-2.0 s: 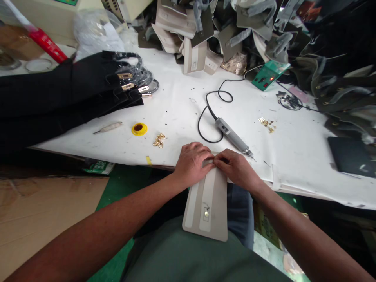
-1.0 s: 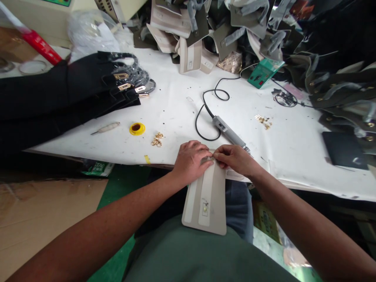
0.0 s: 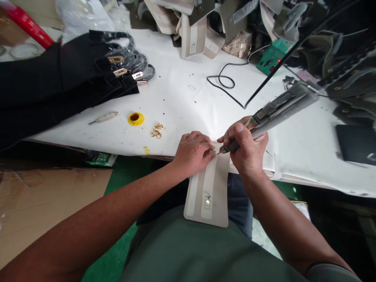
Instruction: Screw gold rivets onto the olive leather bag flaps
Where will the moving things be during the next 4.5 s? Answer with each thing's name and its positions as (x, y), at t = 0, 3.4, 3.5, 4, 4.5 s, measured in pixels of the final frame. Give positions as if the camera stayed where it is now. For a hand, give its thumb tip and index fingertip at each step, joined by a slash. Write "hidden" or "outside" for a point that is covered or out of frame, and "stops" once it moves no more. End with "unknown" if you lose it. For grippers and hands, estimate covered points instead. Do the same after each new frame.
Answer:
olive leather flap with wrapped handle: (208, 188) (181, 206) (179, 193) (203, 185) (207, 174)
gray corded electric screwdriver: (267, 118) (245, 132) stops
left hand: (214, 154)/(215, 151) (187, 185)/(197, 179) (178, 171)/(190, 179) (200, 158)/(206, 160) (190, 136)/(203, 134)
right hand: (234, 124)/(237, 136) (178, 219)/(174, 190) (185, 210)/(180, 190) (214, 175)/(210, 163) (227, 163)/(220, 160)

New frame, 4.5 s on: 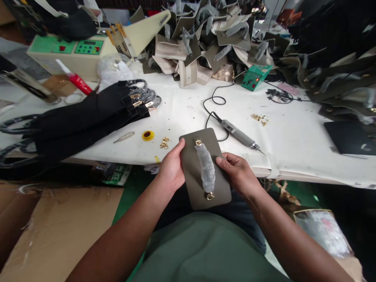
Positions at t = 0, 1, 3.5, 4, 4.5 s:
olive leather flap with wrapped handle: (204, 168) (203, 152) hidden hidden hidden
olive leather flap with wrapped handle: (188, 73) (188, 73) (188, 73) (184, 71) (193, 168)
left hand: (189, 140)/(199, 139) (206, 155)/(202, 168) unknown
right hand: (218, 157)/(215, 158) (217, 170)/(214, 165) (198, 88)/(201, 89) (189, 75)/(188, 74) unknown

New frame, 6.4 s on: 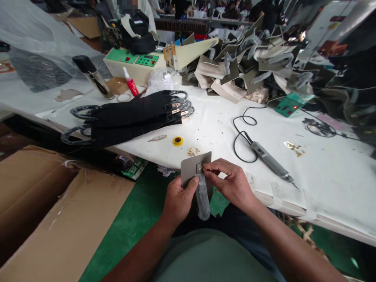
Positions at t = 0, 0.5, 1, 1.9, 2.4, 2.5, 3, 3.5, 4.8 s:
olive leather flap with wrapped handle: (198, 182) (226, 182) (237, 183) (266, 209) (253, 199) (252, 199) (249, 199) (248, 201) (248, 190)
gold ring rivet: (204, 168) (225, 174) (233, 175) hidden hidden hidden hidden hidden hidden
left hand: (199, 178)/(200, 177) (218, 186)/(219, 183) (225, 190)/(229, 179) (243, 175)/(240, 164) (241, 171)/(236, 156) (240, 171)/(235, 156) (238, 171)/(236, 157) (237, 169)/(242, 157) (236, 170)/(238, 167)
right hand: (208, 173)/(203, 168) (226, 179)/(225, 179) (233, 177)/(232, 179) (259, 174)/(247, 177) (245, 170)/(245, 176) (244, 171)/(246, 176) (243, 170)/(246, 174) (242, 171)/(243, 172) (304, 153)/(300, 152)

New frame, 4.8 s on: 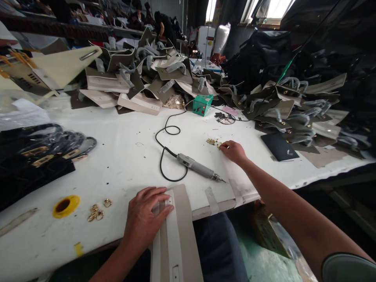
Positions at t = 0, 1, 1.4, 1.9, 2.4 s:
right hand: (222, 148)/(220, 148) (226, 154)/(225, 156) (230, 144)/(230, 141) (231, 141)/(229, 144) (228, 155)/(225, 156)

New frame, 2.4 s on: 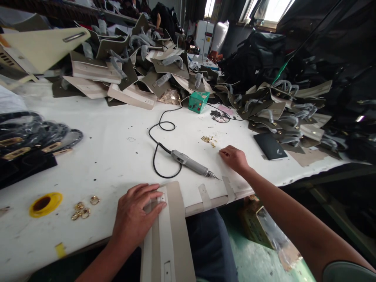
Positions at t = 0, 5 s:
olive leather flap with wrapped handle: (167, 237) (168, 250)

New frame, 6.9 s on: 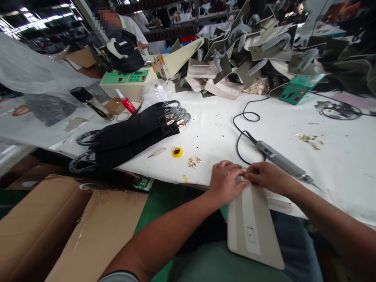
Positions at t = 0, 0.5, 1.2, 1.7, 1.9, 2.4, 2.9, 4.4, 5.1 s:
olive leather flap with wrapped handle: (251, 219) (249, 214) (249, 212) (248, 214) (249, 213) (248, 213) (246, 216) (257, 195) (259, 217)
gray corded electric screwdriver: (283, 161) (283, 161) (306, 151) (293, 154) (293, 153) (288, 155) (280, 154) (290, 162) (290, 162)
left hand: (247, 183)/(244, 175) (245, 181)/(244, 174) (245, 181)/(245, 175) (246, 181)/(244, 175) (246, 181)/(244, 175) (246, 181)/(244, 175) (246, 181)/(245, 176) (248, 185)/(240, 168) (249, 186)/(242, 167)
right hand: (243, 175)/(249, 182) (250, 169)/(252, 177) (286, 152)/(285, 156) (256, 153)/(260, 161) (255, 154)/(258, 162) (248, 158)/(255, 162) (247, 157)/(258, 164) unknown

